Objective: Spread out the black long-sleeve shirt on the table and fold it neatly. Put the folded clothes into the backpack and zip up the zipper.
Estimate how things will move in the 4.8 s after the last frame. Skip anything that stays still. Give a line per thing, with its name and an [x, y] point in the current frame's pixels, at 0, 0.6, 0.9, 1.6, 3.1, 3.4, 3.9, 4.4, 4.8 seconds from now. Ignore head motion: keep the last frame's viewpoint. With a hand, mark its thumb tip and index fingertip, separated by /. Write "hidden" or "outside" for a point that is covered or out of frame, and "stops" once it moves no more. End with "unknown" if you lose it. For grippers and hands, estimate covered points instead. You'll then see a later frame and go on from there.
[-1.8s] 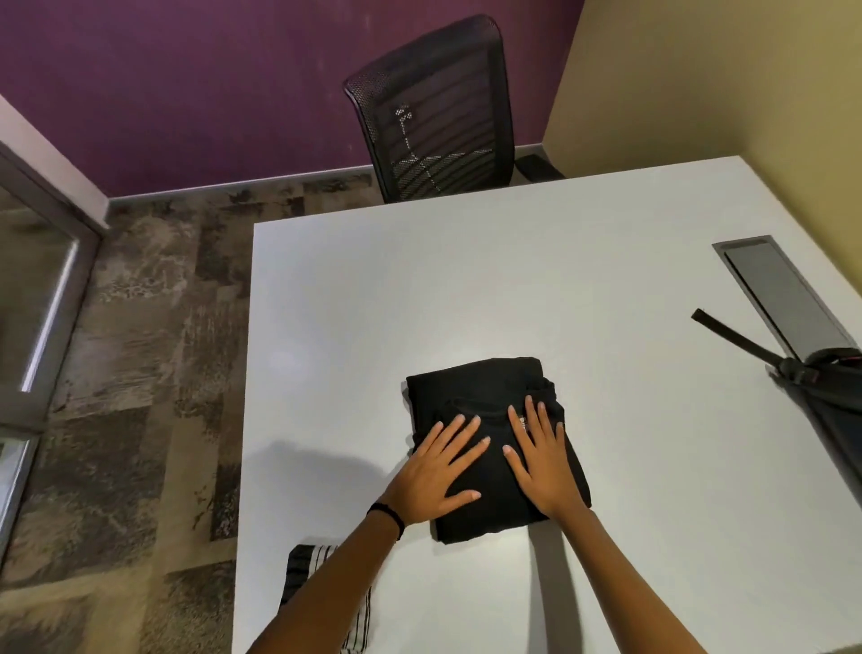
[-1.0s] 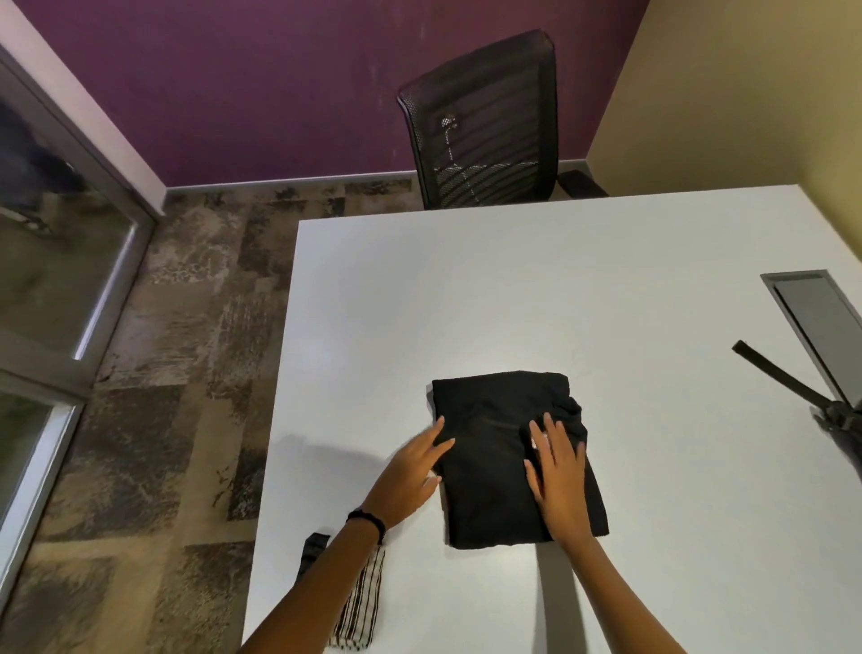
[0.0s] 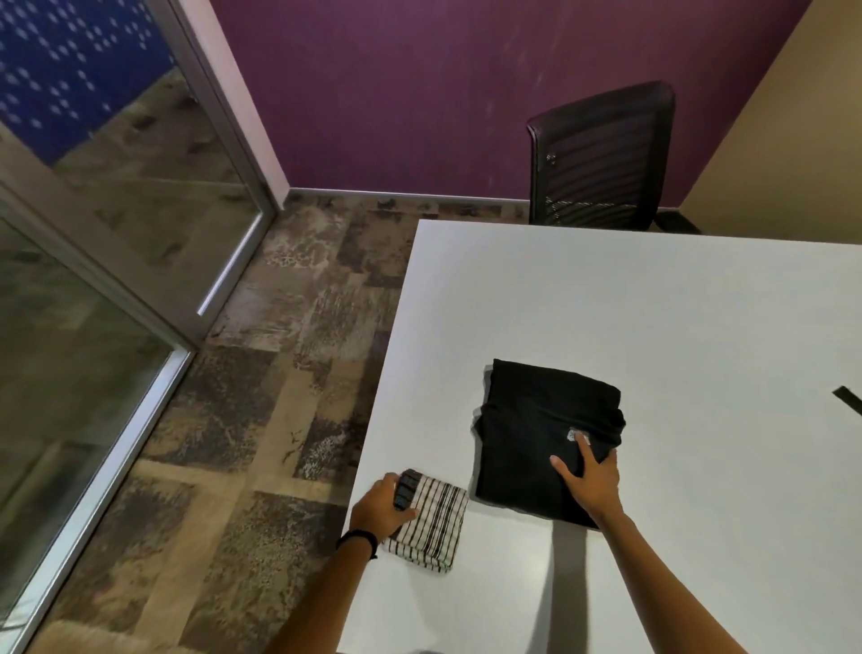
black long-sleeve shirt: [548, 441] [495, 438] [462, 439] [455, 440] stops
black-and-white striped cloth: [426, 521] [385, 519] [342, 483] [380, 405] [453, 437] stops
left hand: [418, 509]/[403, 484] [371, 504]/[363, 493] [321, 471]/[309, 460] [356, 397]/[346, 382] [438, 443]/[440, 422] [440, 449]/[445, 417] [436, 432]/[440, 430] [518, 416]/[518, 416] [695, 422]/[704, 413]
right hand: [552, 459]/[577, 435] [496, 458]/[519, 425] [467, 458]/[488, 424] [459, 428]/[458, 404] [464, 462]/[464, 429] [462, 461]/[465, 430] [480, 488]/[489, 464] [677, 482]/[667, 466] outside

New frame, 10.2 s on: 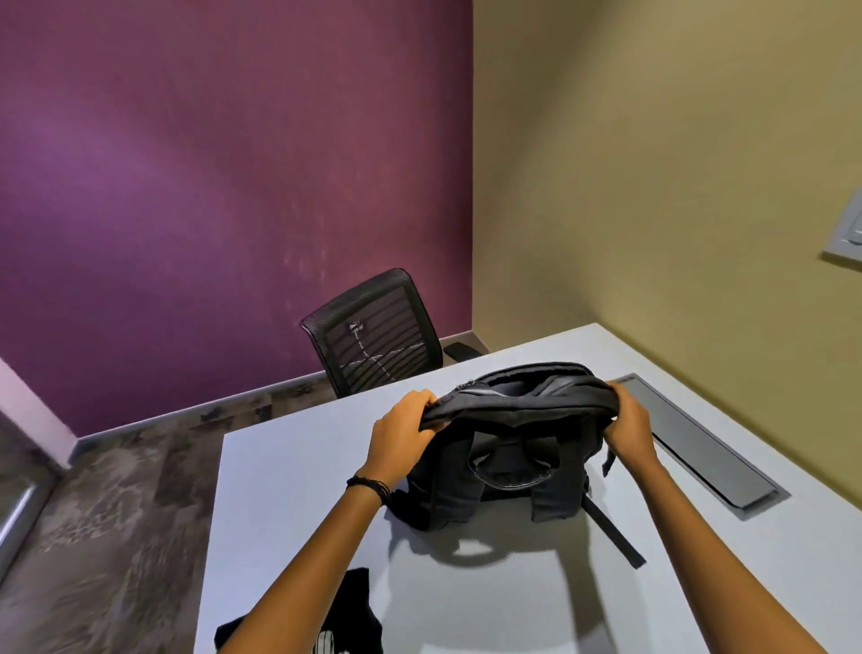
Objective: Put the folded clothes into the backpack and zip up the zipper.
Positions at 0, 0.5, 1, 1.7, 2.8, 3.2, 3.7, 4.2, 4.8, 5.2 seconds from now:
black backpack with orange lining: [509, 442] [527, 525] [530, 597] [530, 597] [530, 597] [530, 597] [530, 597] [532, 603] [530, 609] [533, 613]
left hand: [442, 414]/[435, 404] [485, 586]/[535, 546] outside outside outside outside outside outside outside outside
right hand: [614, 421]/[598, 387] [713, 570]/[674, 531] outside outside outside outside outside outside outside outside

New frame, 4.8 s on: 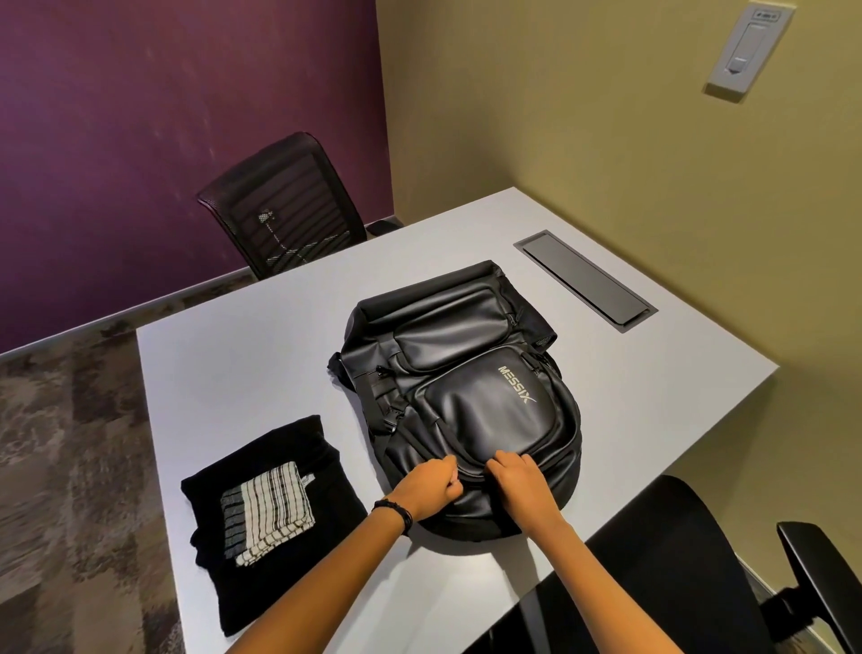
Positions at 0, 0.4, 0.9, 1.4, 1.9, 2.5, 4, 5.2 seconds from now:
left hand: [454, 477]/[449, 480] [462, 482]/[461, 486] [408, 447]/[408, 463] [398, 430]/[397, 440] [374, 408]/[379, 414] [436, 458]/[460, 429] [424, 437]/[433, 433] [269, 526]/[254, 495]
right hand: [513, 507]/[498, 491] [485, 496]/[481, 488] [484, 479]/[480, 477] [460, 463]/[467, 463] [464, 462]/[469, 463] [458, 441]/[459, 445] [505, 464]/[477, 426] [288, 504]/[276, 471]

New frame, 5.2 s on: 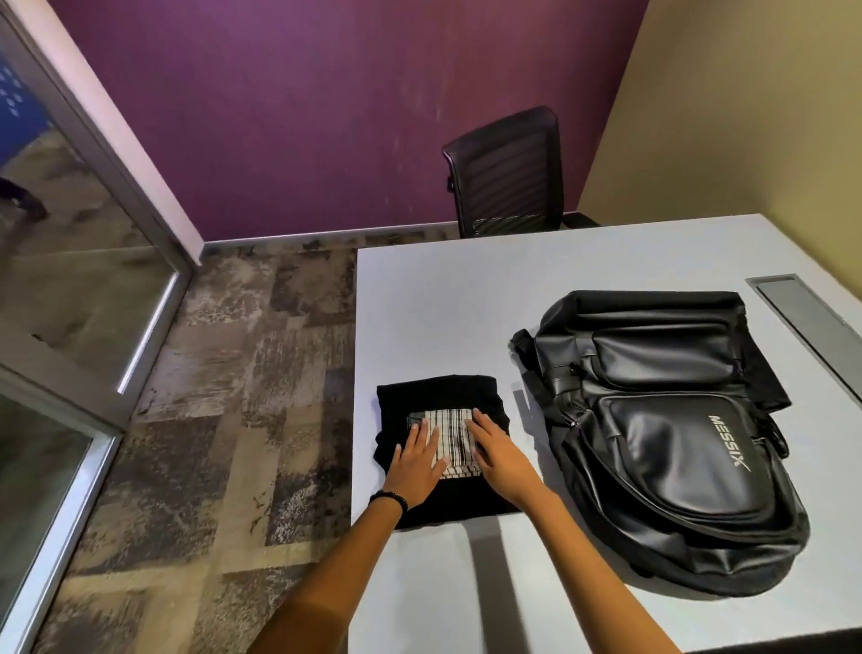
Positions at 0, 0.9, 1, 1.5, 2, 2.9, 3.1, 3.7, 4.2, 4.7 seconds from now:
black long-sleeve shirt: [447, 449] [447, 449] [447, 449] [447, 449] [449, 447] [447, 444] [448, 441] [454, 413] [459, 427] [459, 438]
black-and-white striped cloth: [446, 442] [446, 442] [446, 442] [446, 442] [443, 442] [443, 441] [445, 436] [452, 423] [463, 438] [485, 468]
left hand: [443, 456]/[434, 424] [412, 434]/[389, 408] [415, 443]/[372, 414] [419, 443]/[383, 435] [423, 449]/[389, 430] [433, 446]/[395, 419] [434, 440]/[394, 411] [453, 429]/[444, 427] [450, 416]/[465, 431] [441, 416]/[458, 440]
right hand: [474, 446]/[467, 413] [439, 450]/[443, 419] [434, 448]/[440, 419] [492, 435]/[523, 421] [478, 420]/[503, 424] [449, 438]/[483, 422] [453, 434]/[502, 391] [474, 407]/[485, 354] [465, 422]/[466, 385] [443, 476]/[460, 397]

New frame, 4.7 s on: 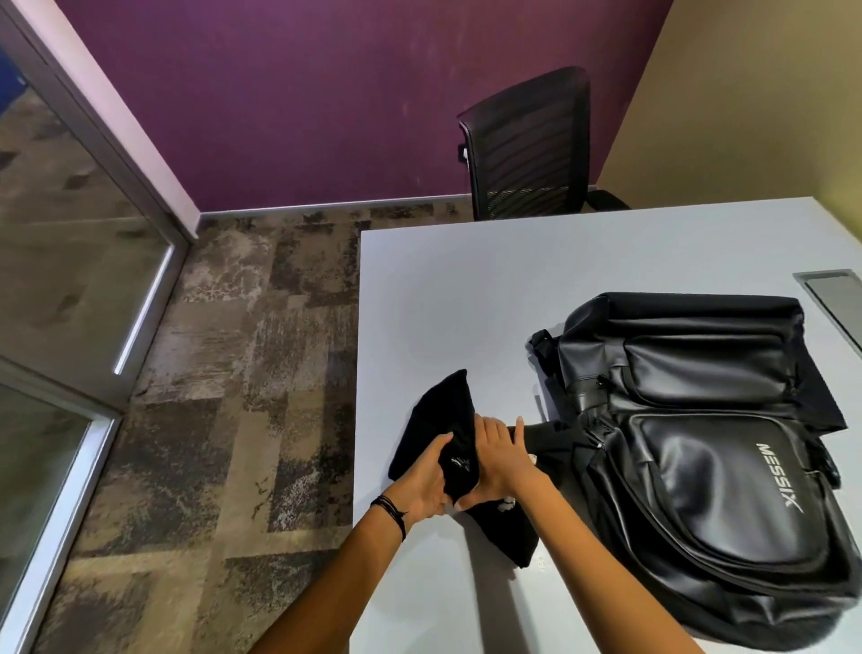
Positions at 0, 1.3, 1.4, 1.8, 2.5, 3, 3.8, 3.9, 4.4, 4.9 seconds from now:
black long-sleeve shirt: [474, 461] [481, 454] [482, 455] [486, 440] [630, 432] outside outside outside outside outside
black-and-white striped cloth: [502, 500] [528, 462] [532, 464] [565, 451] [661, 415] outside outside outside outside outside
black backpack with orange lining: [702, 450] [702, 450] [702, 450] [702, 450] [702, 450] [702, 450] [702, 450] [702, 450] [726, 456] [712, 452]
left hand: [454, 437]/[472, 461] [414, 412]/[409, 408] [411, 410]/[408, 406] [420, 393]/[429, 388] [547, 410]/[578, 424] [701, 537]/[700, 510] [723, 594]/[756, 556] [739, 583]/[767, 550] [825, 442]/[818, 426] [800, 375]/[784, 372]
right hand: [455, 504]/[475, 411] [452, 469]/[483, 440] [455, 463]/[486, 437] [466, 441]/[494, 427] [600, 434]/[639, 418] [817, 520]/outside outside outside outside [857, 512]/outside

